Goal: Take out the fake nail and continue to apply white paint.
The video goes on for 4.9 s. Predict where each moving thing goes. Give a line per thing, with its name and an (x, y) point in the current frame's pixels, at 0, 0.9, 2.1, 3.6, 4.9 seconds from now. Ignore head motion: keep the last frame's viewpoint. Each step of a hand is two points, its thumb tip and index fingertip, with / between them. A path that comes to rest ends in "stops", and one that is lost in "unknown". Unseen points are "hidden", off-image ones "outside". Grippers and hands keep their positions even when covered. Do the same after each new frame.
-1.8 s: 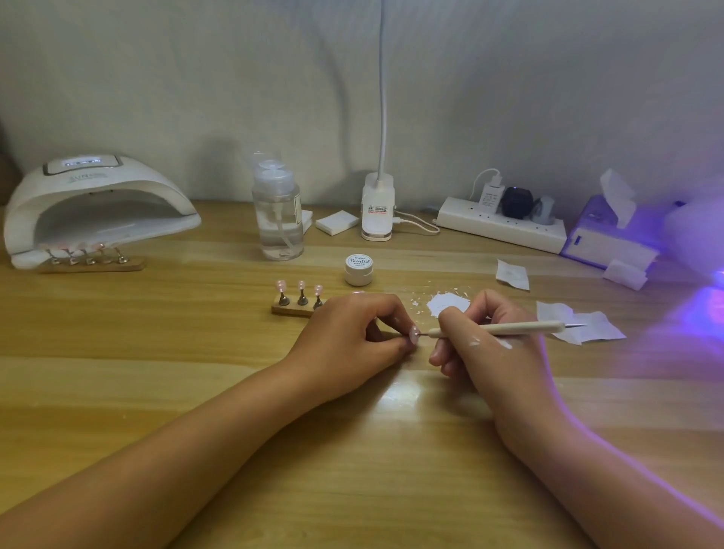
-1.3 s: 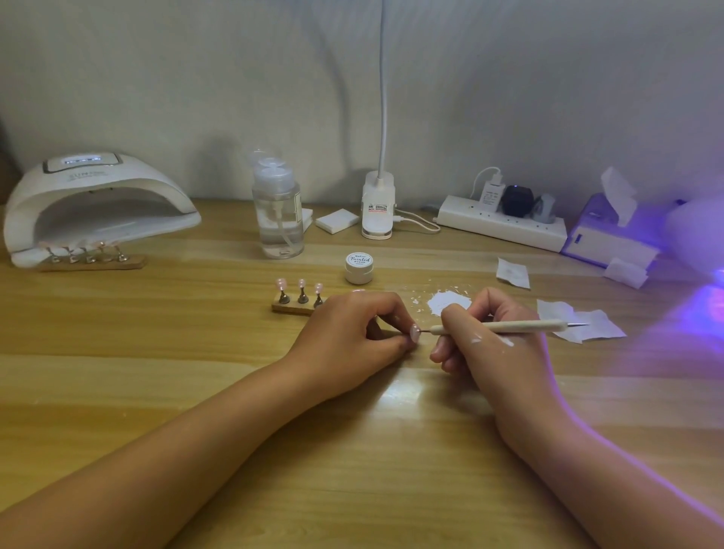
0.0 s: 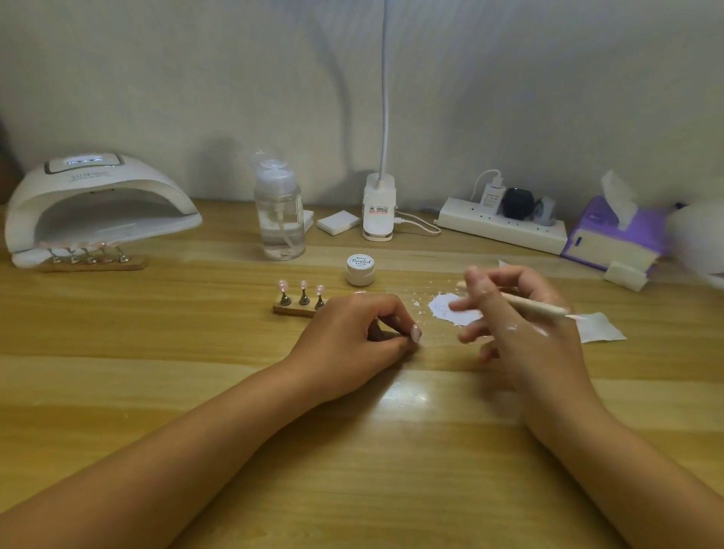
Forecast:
white dotting pen: (518, 302) (502, 334) stops
right hand: (475, 267)/(471, 284) (442, 323)/(450, 337) (443, 316)/(467, 333) (449, 331)/(470, 349) (440, 322)/(468, 340)

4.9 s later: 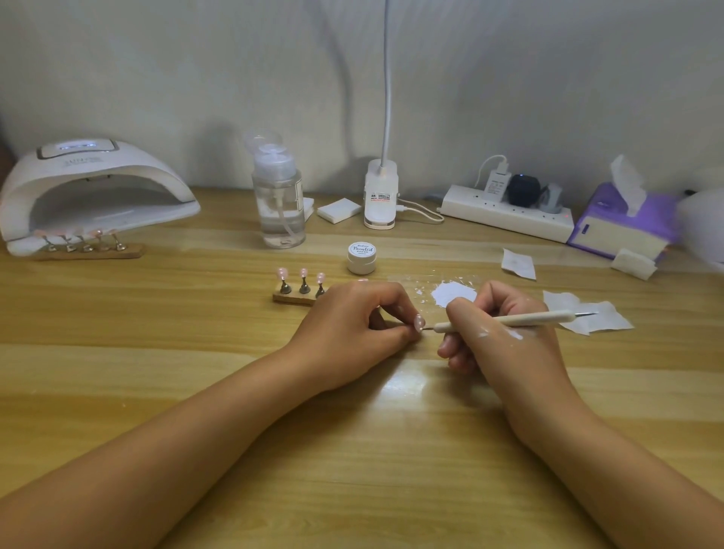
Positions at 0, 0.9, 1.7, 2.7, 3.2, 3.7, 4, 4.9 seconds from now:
white dotting pen: (509, 320) (510, 319) (510, 321) (552, 317) (486, 330) (525, 322) (511, 324) (516, 325)
fake nail on metal stand: (417, 324) (417, 324) (417, 324) (416, 324) (412, 303) (416, 325) (417, 329) (418, 330)
left hand: (416, 331)/(422, 329) (412, 332)/(420, 330) (415, 332)/(423, 330) (415, 331)/(420, 330) (414, 307)/(419, 306) (415, 332)/(425, 328) (416, 336)/(422, 331) (414, 337)/(423, 334)
right hand: (445, 311)/(473, 328) (448, 306)/(469, 321) (447, 310)/(474, 330) (497, 268)/(502, 298) (449, 296)/(453, 301) (452, 285)/(473, 303) (444, 317)/(468, 327) (445, 317)/(473, 332)

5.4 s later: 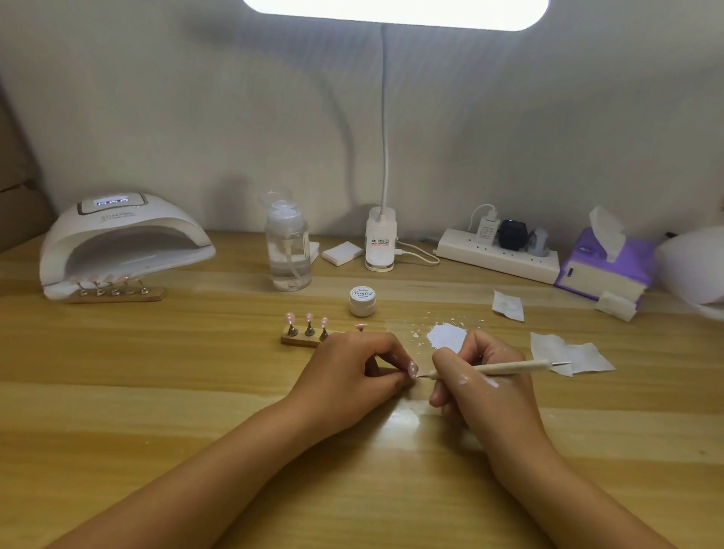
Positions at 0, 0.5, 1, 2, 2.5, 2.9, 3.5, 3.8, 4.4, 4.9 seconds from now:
white dotting pen: (494, 369) (492, 368) (539, 372) (490, 375) (496, 378) (497, 375) (518, 362) (520, 334) (504, 345) (519, 354)
fake nail on metal stand: (412, 370) (411, 369) (411, 369) (341, 324) stops
fake nail on metal stand: (361, 327) (361, 327) (361, 327) (361, 327) (361, 327) (361, 327) (406, 338) (431, 344) (431, 358) (427, 354)
left hand: (410, 376)/(417, 374) (409, 377)/(414, 374) (410, 378)/(417, 377) (346, 326)/(346, 319) (348, 331)/(349, 321) (346, 332)/(345, 327) (367, 340)/(365, 340) (426, 347)/(439, 343) (435, 369)/(438, 345) (423, 362)/(435, 354)
right hand: (436, 362)/(456, 379) (432, 363)/(454, 377) (477, 325)/(488, 350) (445, 334)/(454, 348) (442, 329)/(452, 344) (445, 331)/(457, 346) (459, 312)/(474, 333) (491, 322)/(495, 328) (476, 338)/(485, 349) (458, 326)/(471, 336)

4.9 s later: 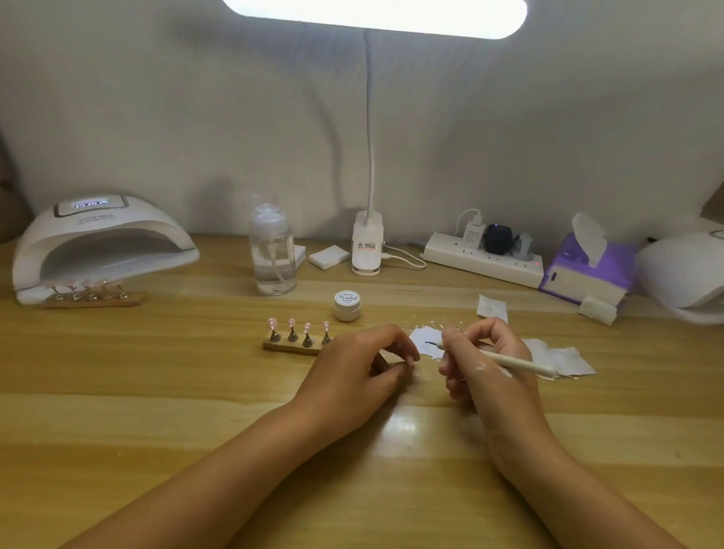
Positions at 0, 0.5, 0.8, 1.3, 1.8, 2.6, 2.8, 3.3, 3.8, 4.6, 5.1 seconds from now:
white dotting pen: (500, 360) (494, 364) (492, 364) (493, 365) (491, 364) (494, 364) (494, 365) (494, 365) (494, 365) (453, 364) (421, 317)
fake nail on metal stand: (408, 360) (416, 369) (416, 370) (416, 371) (417, 372) (417, 371) (417, 371) (416, 371) (417, 372) (404, 342) (372, 304)
left hand: (406, 368)/(418, 360) (415, 378)/(423, 375) (416, 378)/(422, 375) (415, 378)/(423, 377) (413, 378)/(422, 377) (412, 379)/(423, 377) (413, 378)/(424, 376) (414, 378)/(425, 376) (413, 378)/(424, 376) (404, 353)/(415, 312) (365, 314)/(378, 284)
right hand: (441, 331)/(454, 342) (440, 350)/(460, 362) (436, 352)/(459, 364) (441, 356)/(458, 365) (432, 351)/(456, 366) (439, 359)/(453, 372) (438, 358)/(452, 371) (440, 358)/(456, 375) (440, 357)/(455, 373) (411, 354)/(417, 333) (376, 315)/(397, 291)

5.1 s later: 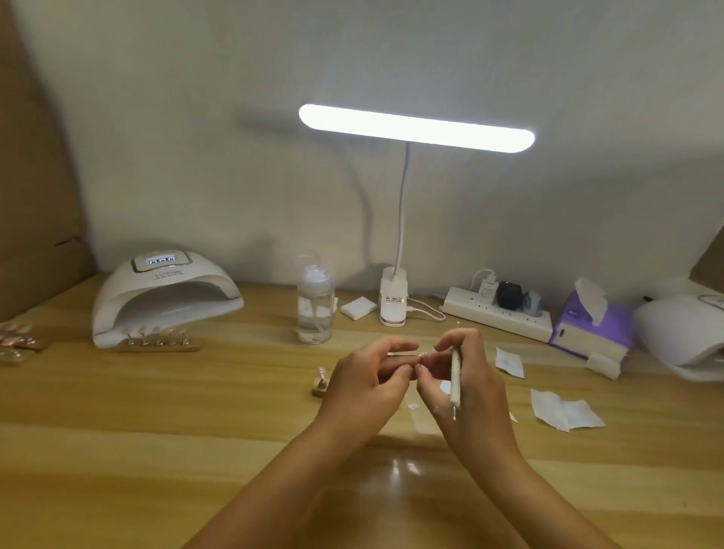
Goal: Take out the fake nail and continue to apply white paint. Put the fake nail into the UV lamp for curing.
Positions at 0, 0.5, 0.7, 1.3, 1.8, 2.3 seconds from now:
white dotting pen: (456, 374) (416, 388) (413, 395) (653, 435) outside outside
fake nail on metal stand: (416, 362) (386, 388) (384, 388) hidden hidden hidden
wooden rack of fake nails: (321, 389) (321, 389) (351, 396) (563, 373) outside outside
left hand: (406, 368)/(417, 343) (300, 377)/(312, 348) (315, 400)/(324, 367) (349, 372)/(351, 349) (368, 350)/(368, 352) (381, 353)/(383, 367)
right hand: (416, 370)/(436, 351) (388, 392)/(402, 378) (381, 398)/(400, 380) (576, 406)/(633, 396) outside outside

